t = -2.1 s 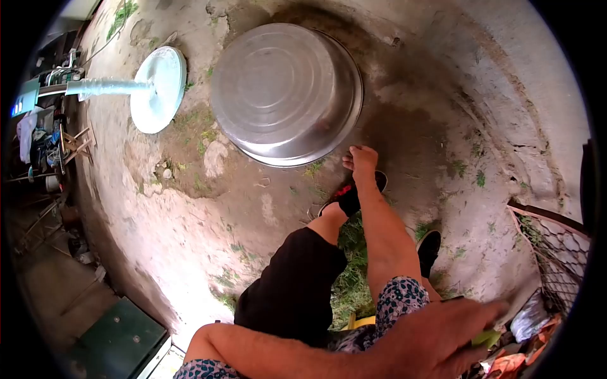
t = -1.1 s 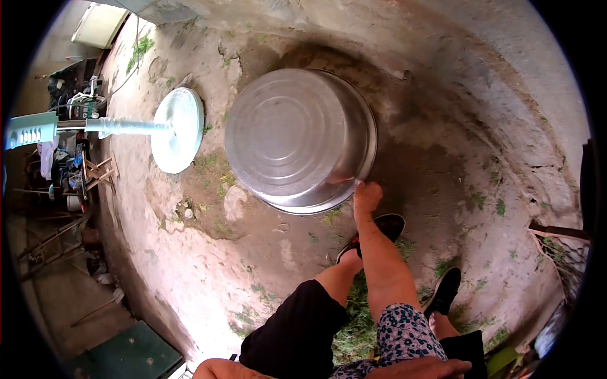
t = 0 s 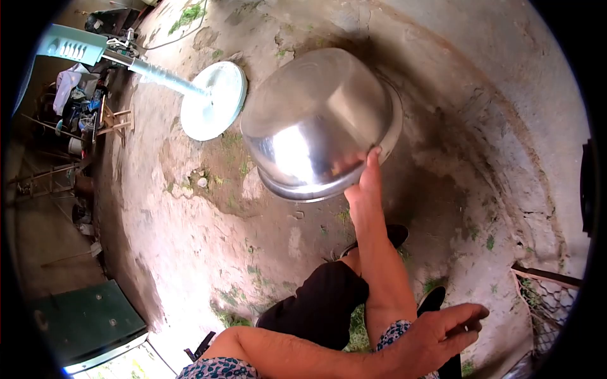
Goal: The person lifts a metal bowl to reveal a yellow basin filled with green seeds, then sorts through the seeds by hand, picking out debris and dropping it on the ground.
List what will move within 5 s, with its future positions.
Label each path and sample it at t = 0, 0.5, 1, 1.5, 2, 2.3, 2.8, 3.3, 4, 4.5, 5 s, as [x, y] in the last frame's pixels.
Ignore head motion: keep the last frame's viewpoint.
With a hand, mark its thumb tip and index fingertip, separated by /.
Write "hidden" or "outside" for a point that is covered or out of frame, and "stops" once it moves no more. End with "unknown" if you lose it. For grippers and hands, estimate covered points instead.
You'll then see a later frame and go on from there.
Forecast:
large stainless steel bowl: [321, 125] [408, 184] [494, 343] [474, 374] [466, 357] [457, 346] [448, 323] [437, 317] [442, 316] stops
left hand: [475, 340]/[483, 317] outside [501, 369]/[506, 361] [511, 348]/[511, 339] [511, 367]/[510, 361] [517, 350]/[515, 347] [506, 371]/[504, 368] [511, 366]/[511, 360] [508, 374]/[507, 369] [507, 365]/[507, 359] [493, 343]/[491, 341]
right hand: [379, 150]/[358, 154] [461, 230]/[438, 209] [483, 376]/[482, 358] outside outside outside/[428, 364] [403, 348]/[408, 336] [392, 331]/[391, 327] [384, 340]/[384, 340] outside outside

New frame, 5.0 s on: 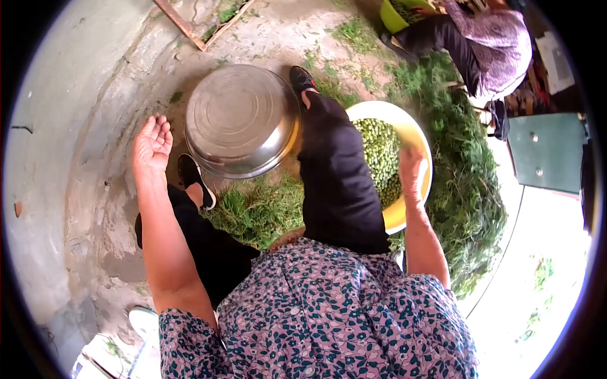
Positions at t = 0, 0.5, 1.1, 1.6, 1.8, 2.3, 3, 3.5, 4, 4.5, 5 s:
yellow basin of green seeds: [381, 163] [381, 163] [381, 163] [381, 163] [381, 163] [381, 163] [381, 163] [377, 165] [365, 175] [375, 169] [376, 154]
left hand: [152, 117]/[157, 116] [175, 138]/[179, 137] [188, 147]/[190, 145] [181, 165]/[184, 162] [190, 164]/[193, 161] [206, 159]/[209, 157] [360, 106]/[357, 102] [345, 128]/[337, 132] [321, 155]/[312, 152] [345, 129]/[336, 136] [327, 105]/[323, 118]
right hand: [399, 152]/[404, 146] [341, 221]/[342, 219] [344, 226]/[346, 224] [345, 224]/[348, 222] [346, 224]/[348, 222] [347, 221]/[350, 219] [341, 213]/[345, 213] [374, 204]/[385, 196] [405, 216]/[404, 219] [409, 213]/[409, 216] [429, 187]/[428, 190]

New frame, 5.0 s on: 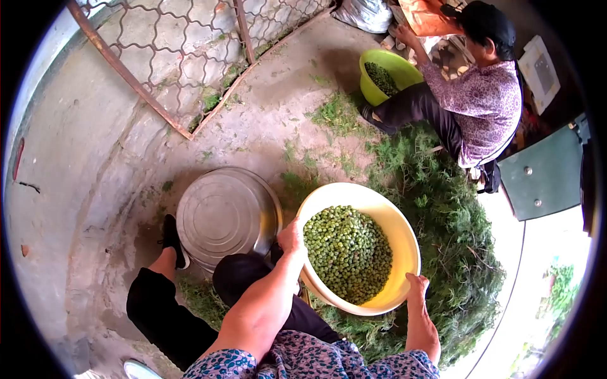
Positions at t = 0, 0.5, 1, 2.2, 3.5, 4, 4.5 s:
yellow basin of green seeds: [356, 248] [343, 198] [217, 207] [223, 230] stops
left hand: [301, 216]/[299, 225] [248, 204]/[257, 201] [125, 241]/[133, 233] [122, 266]/[124, 258] [120, 219]/[124, 215] [116, 215]/[120, 210] [115, 217]/[120, 212]
right hand: [409, 274]/[409, 276] [428, 206]/[424, 206] [309, 157]/[309, 156] [243, 294]/[232, 283] [220, 193]/[202, 191] [199, 274]/[190, 272] [199, 245]/[189, 245]

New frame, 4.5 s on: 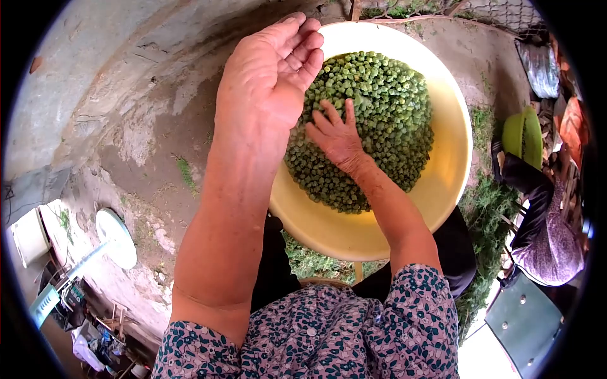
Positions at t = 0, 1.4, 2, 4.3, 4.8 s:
left hand: [294, 20]/[300, 21] [307, 8]/[309, 13] [306, 10]/[307, 14] unknown
right hand: [322, 136]/[312, 128] [345, 198]/[345, 200] [434, 151]/[430, 150] unknown

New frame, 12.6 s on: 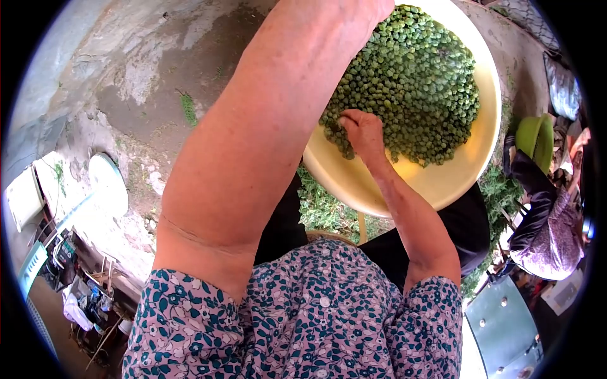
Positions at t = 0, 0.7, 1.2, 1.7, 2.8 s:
left hand: outside outside outside outside [361, 158]/[366, 152]
right hand: [341, 116]/[341, 113] [332, 107]/[332, 108] [330, 106]/[335, 104] [375, 111]/[375, 109] [366, 216]/[368, 211]

